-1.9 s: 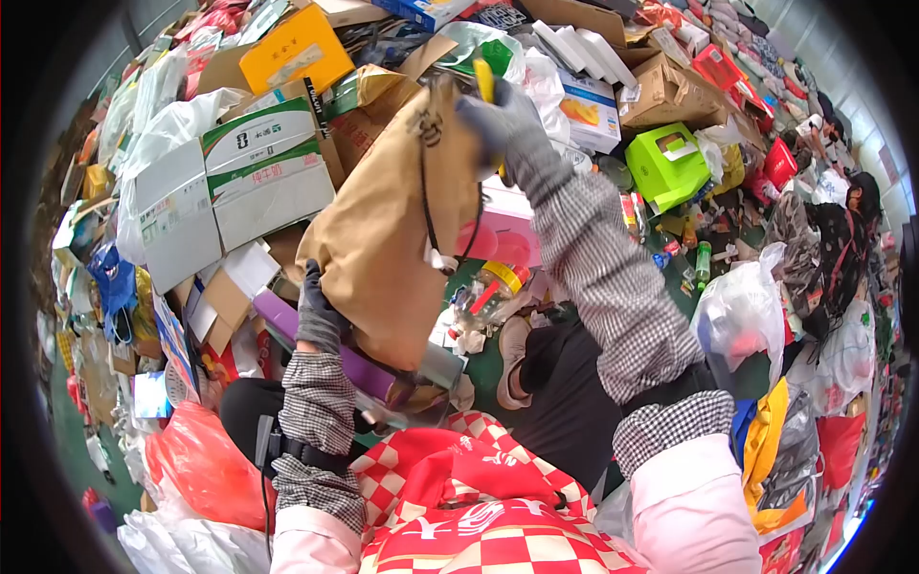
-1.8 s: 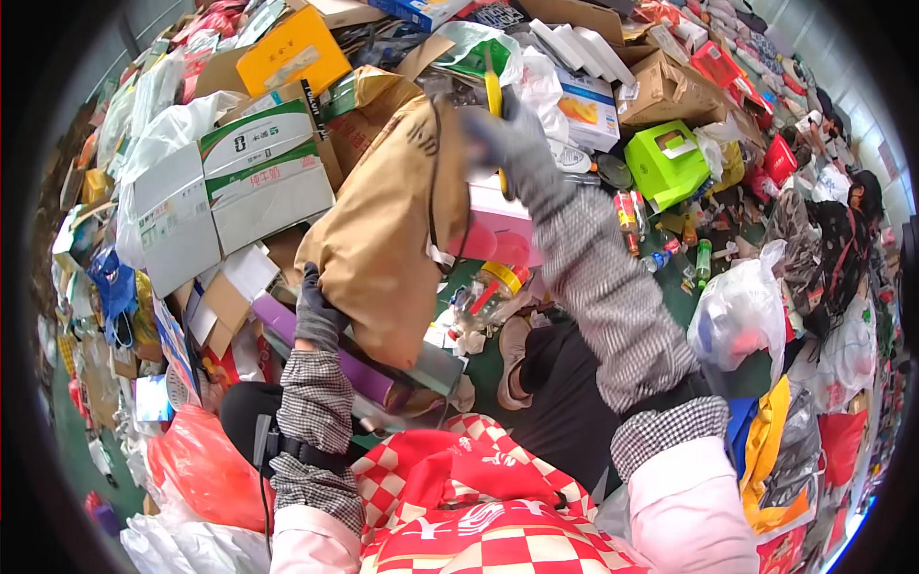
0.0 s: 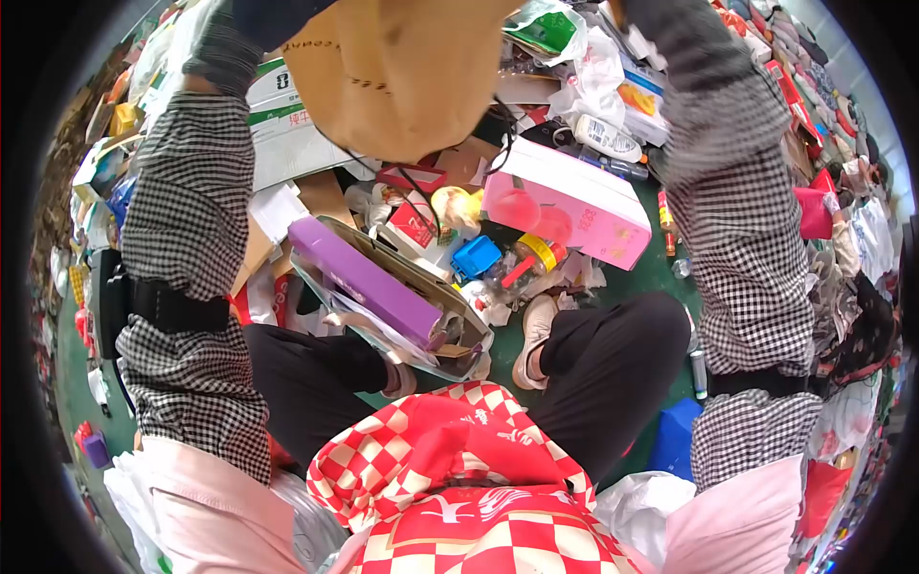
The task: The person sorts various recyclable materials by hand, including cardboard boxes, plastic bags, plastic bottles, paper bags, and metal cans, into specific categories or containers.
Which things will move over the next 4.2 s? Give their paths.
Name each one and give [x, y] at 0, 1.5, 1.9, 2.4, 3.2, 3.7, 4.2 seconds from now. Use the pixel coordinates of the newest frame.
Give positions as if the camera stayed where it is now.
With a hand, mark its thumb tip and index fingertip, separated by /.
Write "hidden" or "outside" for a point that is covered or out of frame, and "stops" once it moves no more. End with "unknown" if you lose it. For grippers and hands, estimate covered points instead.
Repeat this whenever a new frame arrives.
tan bag with black cord handles: [399, 72] [315, 98] [172, 183] [206, 261] [208, 269] hidden hidden
yellow-handled cutter: hidden [722, 356] [614, 410] hidden hidden hidden hidden
pink cardboard box: [567, 205] [567, 205] [567, 205] [561, 189] [635, 202] [625, 222] [606, 208]
left hand: outside [261, 102]/[266, 88] [117, 194]/[116, 181] [209, 278]/[209, 271] [202, 282]/[199, 270] [317, 178]/[308, 162] [381, 161]/[372, 144]
right hand: outside [702, 354]/[704, 342] [639, 307]/[670, 294] [572, 218]/[582, 180] [636, 232]/[657, 196] [672, 276]/[659, 274] [644, 263]/[629, 261]

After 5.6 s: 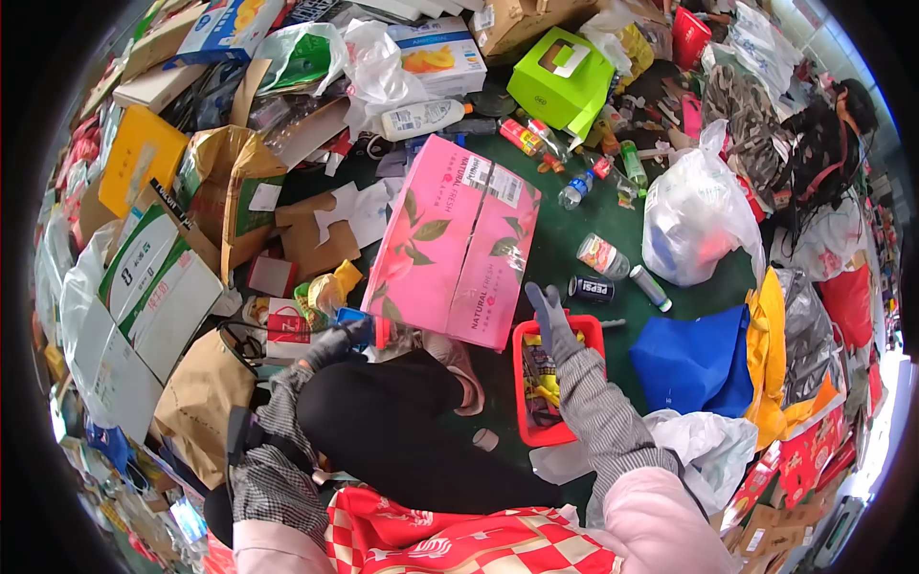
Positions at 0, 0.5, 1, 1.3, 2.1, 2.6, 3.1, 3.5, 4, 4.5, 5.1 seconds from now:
tan bag with black cord handles: [204, 405] [204, 405] [204, 405] [204, 405] [204, 405] [204, 405] [183, 404] [190, 402] [186, 410] [203, 393] [203, 393]
pink cardboard box: [454, 241] [450, 232] [439, 227] [437, 180] [272, 221] [346, 185] [502, 216] [490, 214] stops
clear plastic oil bottle with red cap: [397, 298] [397, 298] [397, 298] [397, 298] [397, 298] [397, 298] [397, 298] [379, 289] [364, 245] [176, 262] hidden
left hand: [366, 323]/[366, 316] [359, 272]/[374, 277] [359, 310]/[354, 294] [322, 326]/[320, 297] [217, 286]/[213, 283] [235, 279]/[231, 259] [211, 397]/[196, 373] [173, 397]/[162, 379] [162, 410]/[151, 399] [210, 533]/[195, 520] unknown
right hand: [528, 291]/[544, 284] [510, 261]/[491, 269] [501, 291]/[489, 287] [516, 284]/[524, 246] [388, 345]/[380, 204] [478, 228]/[471, 197] [512, 234]/[530, 218] [374, 315]/[350, 301] [368, 246]/[371, 235] [195, 297]/[181, 260] unknown

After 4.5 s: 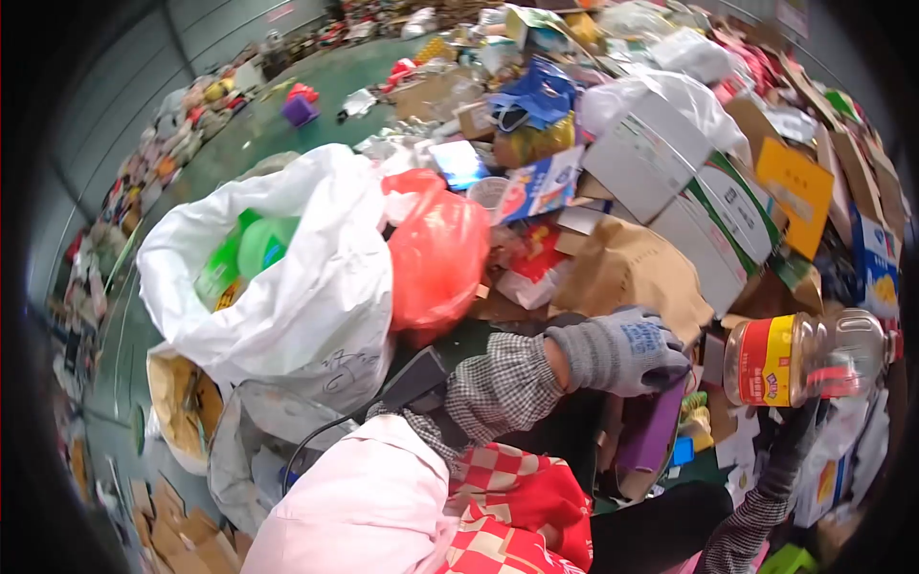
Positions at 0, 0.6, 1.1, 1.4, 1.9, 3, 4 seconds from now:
clear plastic oil bottle with red cap: [807, 359] [159, 204] [247, 305] hidden hidden hidden hidden
small blue plastic bin: [682, 451] [682, 451] [682, 451] [682, 451] [680, 450] [690, 330] [687, 319]
small red and white gift bag: [680, 388] [680, 388] [680, 388] [680, 388] [680, 388] [668, 394] [790, 421]
yellow and green cloth: [696, 418] [696, 418] [696, 418] [696, 418] [696, 418] [696, 418] [689, 440]
teal gift bag with purple cardboard inside: [646, 438] [646, 438] [646, 438] [646, 438] [619, 400] [620, 388] [620, 388]
left hand: [656, 376]/[672, 359] [262, 308]/[251, 283] [419, 279]/[410, 227] [653, 421]/[690, 383] [671, 349]/[668, 336] [698, 299]/[689, 288] [681, 293]/[679, 279]
right hand: [793, 394]/[814, 378] [241, 221]/[263, 199] [775, 356]/[770, 344] [637, 463]/[636, 461] [668, 451]/[695, 456] [678, 392]/[685, 375] [691, 441]/[705, 433]

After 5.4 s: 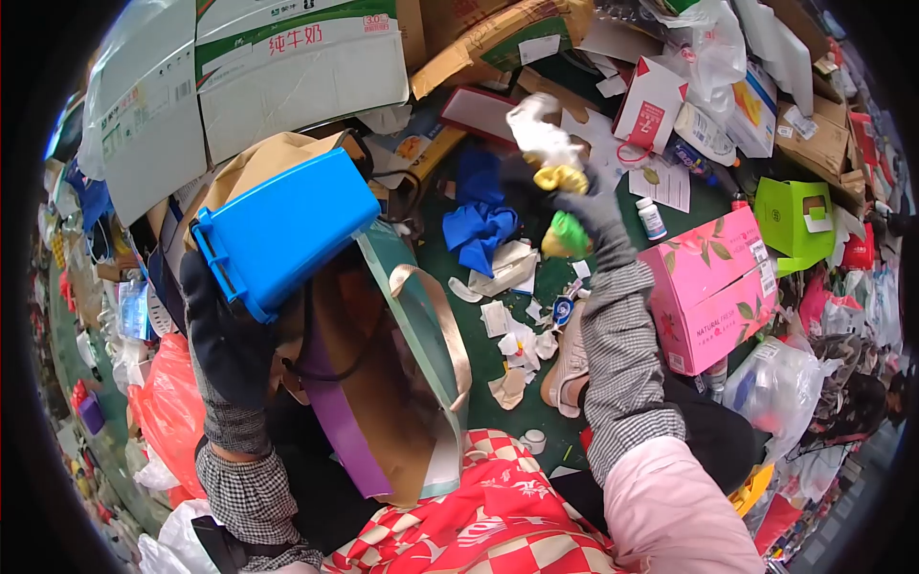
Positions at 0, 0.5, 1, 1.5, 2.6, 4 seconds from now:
tan bag with black cord handles: [266, 165] [266, 165] [266, 165] [276, 193] [578, 207] [407, 217]
small blue plastic bin: [284, 232] [292, 229] [535, 288] [535, 332] stops
yellow and green cloth: [563, 205] [456, 245] [671, 184] [777, 331] [847, 478] [425, 326]
blue and black cloth bundle: [478, 215] [475, 190] [640, 221] [715, 525] [854, 491] [473, 422]
left hand: [193, 291]/[206, 245] [216, 284]/[215, 232] [512, 429]/[492, 332] [166, 293]/[168, 257] [567, 364]/[615, 331] [329, 424]/[318, 340]
right hand: [545, 201]/[551, 165] [465, 258]/[465, 215] [659, 197]/[674, 136] [751, 374]/[790, 255] [857, 459]/[870, 436] [442, 346]/[456, 299]

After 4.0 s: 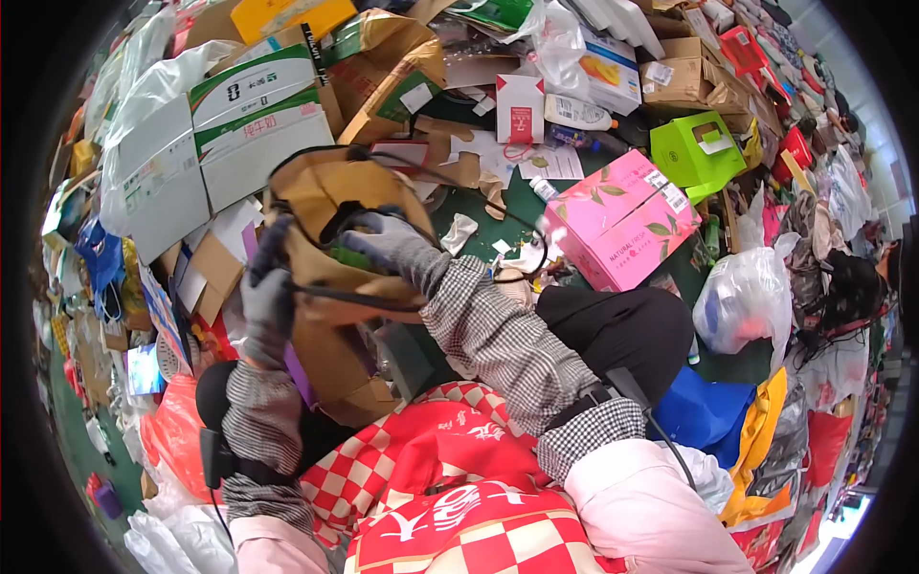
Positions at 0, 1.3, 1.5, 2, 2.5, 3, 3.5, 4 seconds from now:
tan bag with black cord handles: [352, 237] [284, 185] [288, 182] [357, 186] [368, 212] [355, 189] [345, 189] hidden
small blue plastic bin: [468, 299] [468, 299] [468, 299] [468, 299] [468, 299] [455, 296] [425, 202] [211, 523]
blue and black cloth bundle: [347, 227] hidden hidden hidden [395, 204] [359, 180] [331, 196] hidden
crumpled white cloth: hidden [474, 191] [445, 166] [284, 169] hidden hidden hidden hidden
left hand: [287, 281]/[284, 225] [195, 208]/[194, 191] [222, 188]/[221, 170] [287, 216]/[279, 181] [281, 218]/[282, 181] [296, 214]/[291, 187] [301, 232]/[286, 206] [287, 530]/[196, 542]
right hand: [350, 237]/[363, 228] [469, 194]/[478, 191] [447, 163]/[454, 158] [313, 206]/[320, 193] [368, 245]/[370, 221] [467, 309]/[463, 273] [439, 184]/[414, 192] [280, 290]/[260, 269]

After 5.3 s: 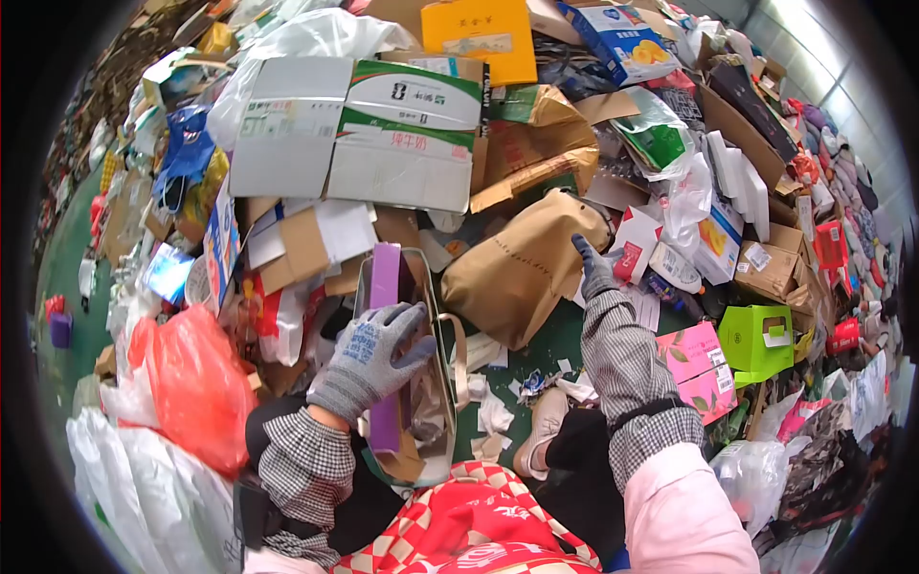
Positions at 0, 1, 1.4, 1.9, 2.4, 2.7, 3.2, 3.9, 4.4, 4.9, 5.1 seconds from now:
tan bag with black cord handles: [524, 268] [538, 310] [533, 444] [275, 206] hidden hidden hidden hidden hidden hidden hidden
teal gift bag with purple cardboard inside: [409, 366] [409, 330] [409, 330] [409, 330] [409, 330] [407, 353] [394, 362] [395, 365] [391, 362] [409, 362] [422, 410]
flat brown cardboard piece: [561, 263] [561, 263] [561, 263] [561, 263] [561, 263] [561, 263] [561, 263] [546, 252] [553, 230] [532, 214] [423, 284]
shallow red box lid: [514, 239] [514, 239] [514, 239] [514, 239] [514, 239] [514, 239] [514, 239] [514, 239] [515, 236] [627, 260] [548, 290]
left hand: [425, 349]/[418, 309] [548, 365]/[556, 351] [591, 412]/[596, 335] [331, 297]/[332, 280] [118, 330]/[118, 296] [371, 330]/[336, 271] [373, 296]/[357, 248] [405, 295]/[374, 250] [393, 297]/[367, 249] [373, 305]/[363, 256] [370, 311]/[368, 273]
right hand: [571, 240]/[601, 240] [544, 384]/[577, 345] [603, 393]/[632, 344] [611, 375]/[623, 330] [526, 371]/[532, 338] [642, 371]/[644, 345] [584, 308]/[584, 315] [541, 279]/[543, 276] [533, 252]/[539, 250] [577, 283]/[572, 275] [531, 320]/[529, 299]

